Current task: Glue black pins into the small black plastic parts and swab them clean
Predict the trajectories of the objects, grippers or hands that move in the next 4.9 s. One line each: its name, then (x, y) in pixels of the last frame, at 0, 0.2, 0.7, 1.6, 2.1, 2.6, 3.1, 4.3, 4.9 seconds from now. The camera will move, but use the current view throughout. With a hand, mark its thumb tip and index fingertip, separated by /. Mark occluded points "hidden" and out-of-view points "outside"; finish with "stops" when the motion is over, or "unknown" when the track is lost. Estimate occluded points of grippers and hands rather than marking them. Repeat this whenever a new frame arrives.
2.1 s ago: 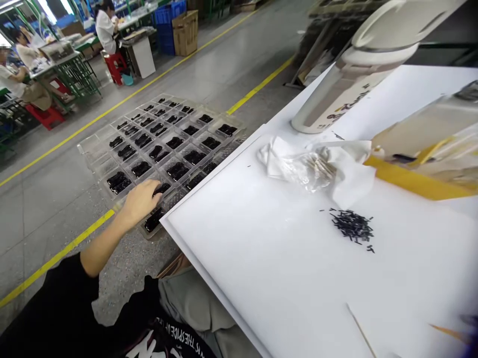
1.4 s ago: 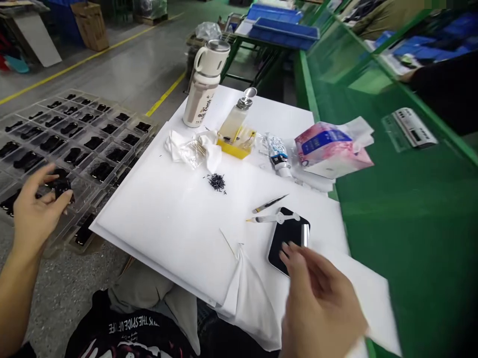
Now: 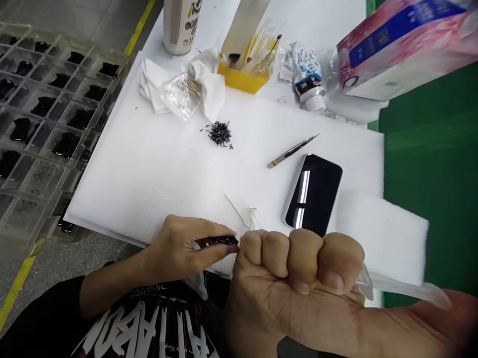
clear glue syringe with orange tip: (361, 280) hidden hidden (349, 283) (344, 287) (354, 293) (356, 296) hidden (306, 184)

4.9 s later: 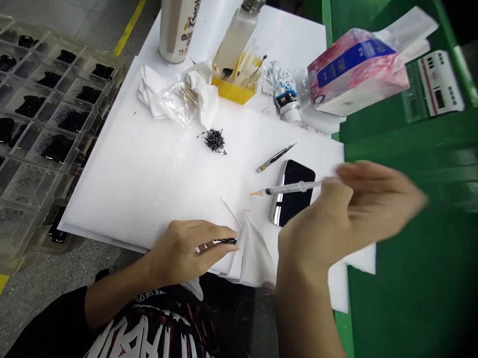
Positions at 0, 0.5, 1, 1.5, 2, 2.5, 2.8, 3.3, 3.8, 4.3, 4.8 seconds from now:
small black plastic part: (222, 242) (221, 241) (221, 247) (232, 249) (236, 247) (234, 250) (234, 250) (235, 249) (225, 234) stops
tiny black pin: hidden hidden hidden (213, 175) (213, 175) (215, 173) (214, 176) (214, 175) (244, 212) (238, 232) hidden
left hand: (238, 244)/(238, 240) (237, 244)/(236, 238) (237, 251)/(239, 244) (239, 251)/(243, 247) (243, 249)/(243, 247) (242, 252)/(244, 249) (240, 252)/(243, 250) (241, 252)/(244, 249) (234, 238)/(235, 219) (235, 235)/(235, 223) (232, 229)/(237, 228)
right hand: (325, 170)/(339, 171) (223, 154)/(222, 156) (214, 176)/(208, 180) (224, 176)/(218, 176) (211, 173)/(214, 188) (214, 171)/(214, 186) (218, 177)/(212, 181) (218, 176)/(211, 182) (251, 210)/(245, 209) (243, 239)/(238, 230) (240, 243)/(236, 232)

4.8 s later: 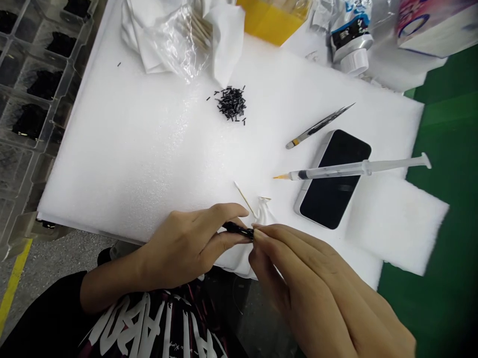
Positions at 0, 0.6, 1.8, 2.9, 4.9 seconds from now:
small black plastic part: (238, 230) (238, 229) (233, 230) (232, 230) (243, 238)
left hand: (247, 227)/(254, 225) (245, 225)/(255, 226) (228, 237)/(249, 241) (233, 239)/(252, 243) (225, 241)/(247, 257)
right hand: (255, 241)/(253, 231) (262, 257)/(244, 238) unknown

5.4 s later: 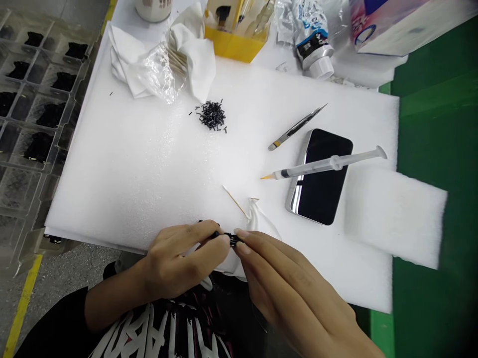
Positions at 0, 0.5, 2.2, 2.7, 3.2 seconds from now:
left hand: (219, 243)/(237, 238) (228, 248)/(238, 239) (156, 282)/(171, 271) (46, 150)/(33, 139) (25, 133)/(9, 125)
right hand: (246, 261)/(244, 245) (237, 268)/(238, 251) unknown

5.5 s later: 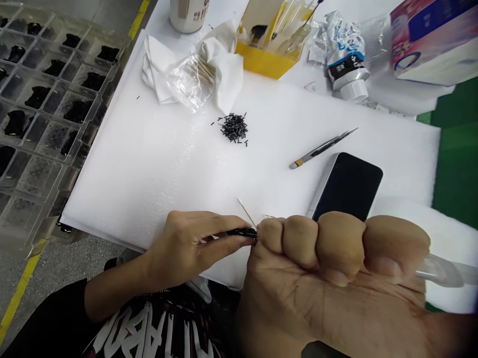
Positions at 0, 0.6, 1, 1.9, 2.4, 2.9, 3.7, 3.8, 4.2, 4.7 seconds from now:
small black plastic part: (238, 233) (239, 233) (240, 233) (240, 232) (237, 232) (237, 231) (236, 237) (236, 237) (238, 244) (240, 247)
clear glue syringe with orange tip: hidden (438, 276) (449, 283) (455, 291) (416, 252) (377, 167) (342, 166) stops
left hand: (252, 238)/(259, 232) (255, 239)/(260, 234) (257, 237)/(258, 235) (253, 238)/(257, 234) (255, 239)/(256, 233) (254, 240)/(257, 230) (255, 249)/(260, 235) (254, 248)/(259, 235) (256, 254)/(260, 241) (257, 255)/(261, 242)

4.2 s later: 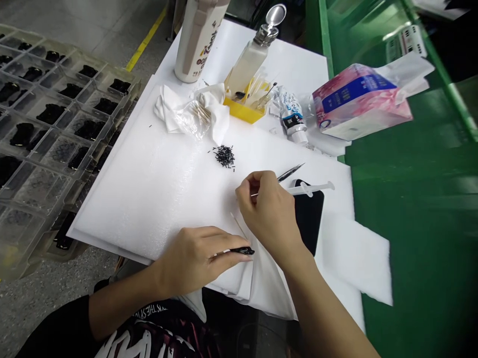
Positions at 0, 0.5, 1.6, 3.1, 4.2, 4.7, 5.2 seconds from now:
small black plastic part: (239, 251) (241, 253) (246, 259) (245, 253) (237, 234) (239, 235) (246, 246)
tiny black pin: hidden hidden (228, 189) (244, 194) (246, 246) (247, 246) hidden
left hand: (254, 257)/(255, 248) (256, 258)/(256, 248) (257, 268)/(257, 255) (250, 256)/(256, 248) (244, 239)/(256, 225) (243, 239)/(259, 224) (248, 251)/(259, 229)
right hand: (238, 184)/(241, 187) (238, 174)/(233, 174) (235, 191)/(229, 189) (246, 199)/(242, 201) (246, 256)/(245, 267) (238, 253)/(238, 249) unknown

